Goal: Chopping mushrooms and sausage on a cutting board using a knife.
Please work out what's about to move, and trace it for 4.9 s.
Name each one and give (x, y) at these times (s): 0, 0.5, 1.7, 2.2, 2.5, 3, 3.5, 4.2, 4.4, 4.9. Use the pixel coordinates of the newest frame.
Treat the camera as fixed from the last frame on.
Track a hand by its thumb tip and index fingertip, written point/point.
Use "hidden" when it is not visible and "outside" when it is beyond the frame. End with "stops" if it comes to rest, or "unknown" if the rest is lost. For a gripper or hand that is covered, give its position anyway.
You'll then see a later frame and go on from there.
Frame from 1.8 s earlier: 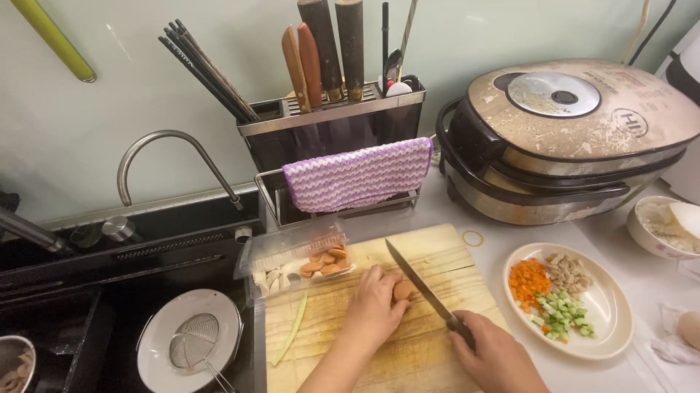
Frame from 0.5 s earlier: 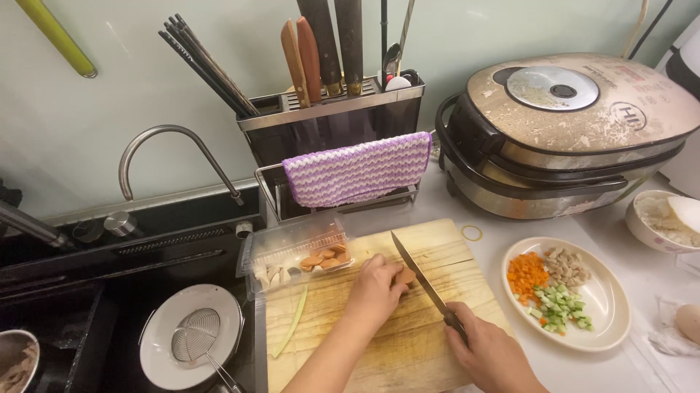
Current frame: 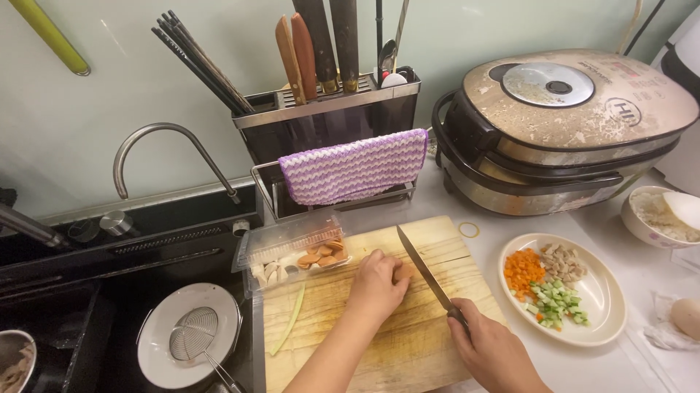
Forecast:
stack of sausage slices: (402, 272) (401, 274) (400, 274) (401, 275) (399, 275) (404, 278) (407, 277) (417, 274) stops
left hand: (407, 272)/(398, 269) (405, 276)/(399, 270) (401, 272)/(393, 275) (402, 272)/(391, 283) (403, 273)/(400, 275) stops
right hand: (453, 325)/(455, 305) (452, 329)/(452, 308) (453, 329)/(453, 306) (445, 327)/(446, 308) (457, 321)/(456, 299) (453, 325)/(449, 303) (459, 327)/(458, 306) (455, 334)/(453, 314) (468, 333)/(465, 314) (462, 335)/(458, 312)

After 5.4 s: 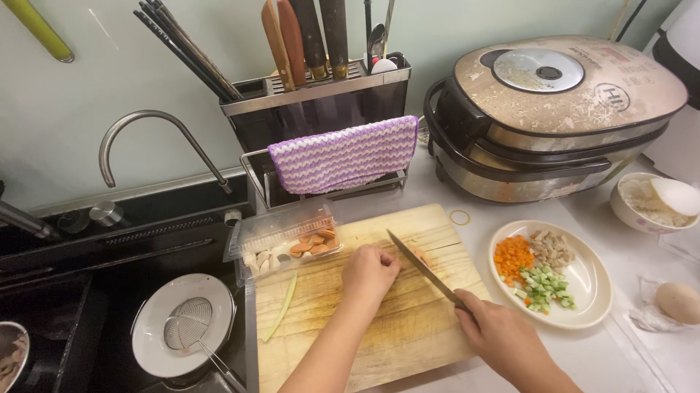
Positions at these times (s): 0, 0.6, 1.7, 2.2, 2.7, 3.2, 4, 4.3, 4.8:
kitchen knife with black handle: (430, 275) (437, 272) (425, 273) (423, 278) (416, 281) (416, 285) (411, 286) (420, 281) (413, 288)
stack of sausage slices: hidden hidden (357, 258) (382, 264) (381, 263) (382, 266) (385, 268) stops
left hand: (398, 264)/(392, 269) (412, 248)/(401, 248) (362, 265)/(368, 265) (389, 272)/(377, 255) (386, 267)/(378, 263) (386, 266)/(380, 264) (386, 268)/(382, 271) (387, 270)/(386, 268) (386, 272)/(380, 275)
right hand: (459, 313)/(457, 295) (461, 309)/(458, 281) (449, 311)/(449, 289) (449, 320)/(448, 294) (445, 322)/(440, 295) (447, 324)/(442, 300) (437, 327)/(435, 304) (452, 325)/(447, 299) (446, 326)/(440, 302)

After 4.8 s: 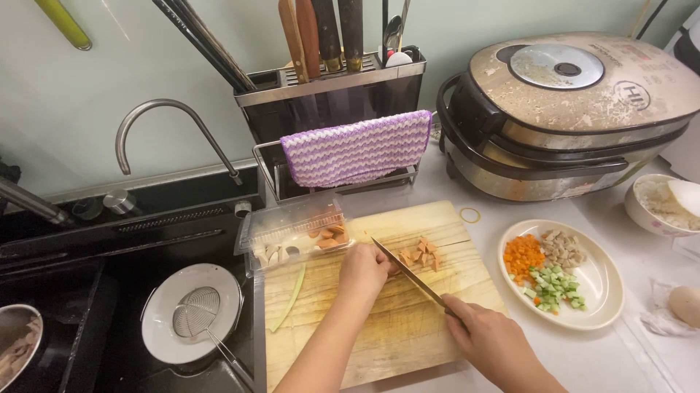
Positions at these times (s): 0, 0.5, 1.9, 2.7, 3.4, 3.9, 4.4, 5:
kitchen knife with black handle: (418, 283) (419, 281) (425, 283) (425, 276) (427, 273) (429, 269) (415, 276) (419, 277)
stack of sausage slices: hidden hidden hidden hidden (325, 229) (395, 259) stops
left hand: (391, 266)/(384, 269) (390, 266)/(383, 274) (385, 263)/(381, 268) (306, 230)/(306, 222) (325, 232)/(315, 236) (398, 265)/(385, 265) (394, 264)/(386, 266) (393, 262)/(384, 266)
right hand: (450, 321)/(445, 298) (452, 323)/(448, 298) (459, 322)/(455, 298) (449, 309)/(449, 293) (453, 307)/(454, 296) (454, 311)/(457, 294) (447, 319)/(446, 296) (449, 321)/(447, 296)

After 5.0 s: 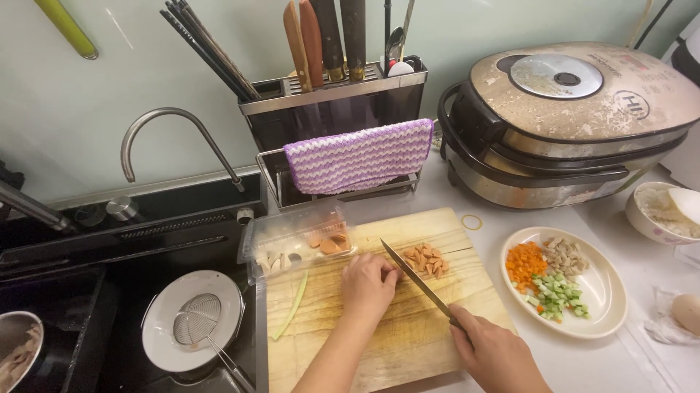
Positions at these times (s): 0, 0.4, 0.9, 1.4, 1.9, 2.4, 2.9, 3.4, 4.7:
stack of sausage slices: hidden hidden hidden hidden (327, 238) (390, 270) stops
left hand: (397, 271)/(387, 276) (396, 273)/(389, 277) (392, 274)/(387, 277) (396, 261)/(394, 265) (327, 243)/(327, 228) (394, 278)/(386, 278) (391, 282)/(389, 268) (399, 278)/(392, 270) (390, 273)/(390, 271)

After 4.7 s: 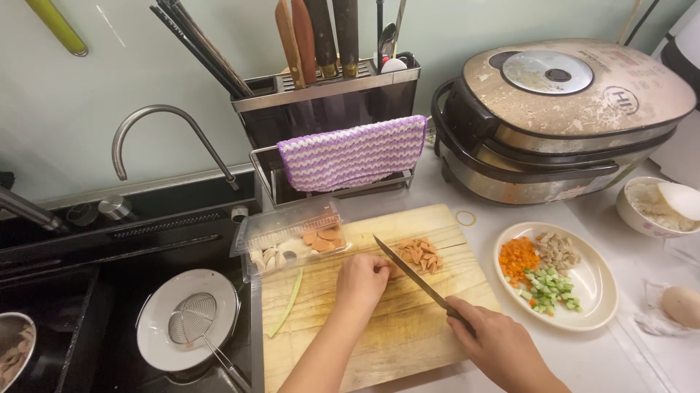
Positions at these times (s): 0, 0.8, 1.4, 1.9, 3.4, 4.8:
left hand: (386, 268)/(386, 266) (390, 262)/(387, 262) (388, 260)/(385, 260) (388, 261)/(383, 269) (390, 264)/(384, 266) (382, 250)/(382, 244)
right hand: (454, 323)/(450, 299) (450, 316)/(449, 296) (455, 318)/(453, 296) (452, 320)/(448, 298) (448, 319)/(443, 297) (458, 310)/(457, 287)

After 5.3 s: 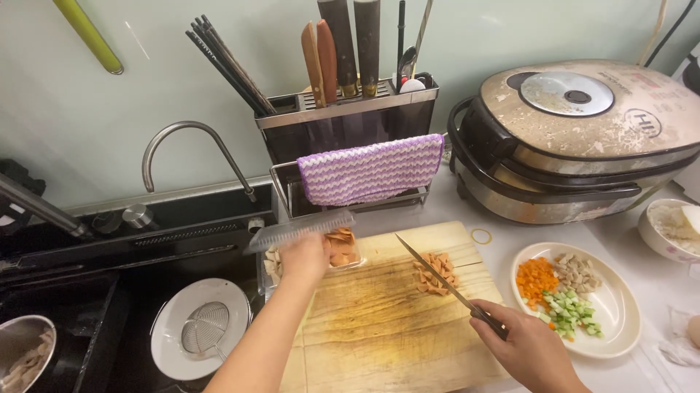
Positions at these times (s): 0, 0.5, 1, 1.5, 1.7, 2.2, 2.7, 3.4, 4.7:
kitchen knife with black handle: (447, 285) (451, 288) (450, 289) (450, 292) (449, 292) (450, 291) (449, 294) (446, 297) (428, 302)
stack of sausage slices: hidden hidden (342, 231) (344, 230) (347, 236) (402, 283) (404, 299) (406, 285) (405, 289)
left hand: (330, 249)/(322, 241) (334, 242)/(323, 223) (337, 230)/(340, 227) (340, 229)/(333, 227) (343, 232)/(337, 229) (394, 289)/(389, 287) (414, 314)/(399, 279) (404, 288)/(402, 265) (404, 287)/(393, 290)
right hand: (471, 321)/(474, 302) (474, 324)/(478, 308) (475, 326)/(477, 308) (473, 329)/(476, 311) (473, 329)/(474, 309) (474, 332)/(478, 311) (472, 335)/(477, 318) (469, 337)/(472, 315) (457, 345)/(453, 319)

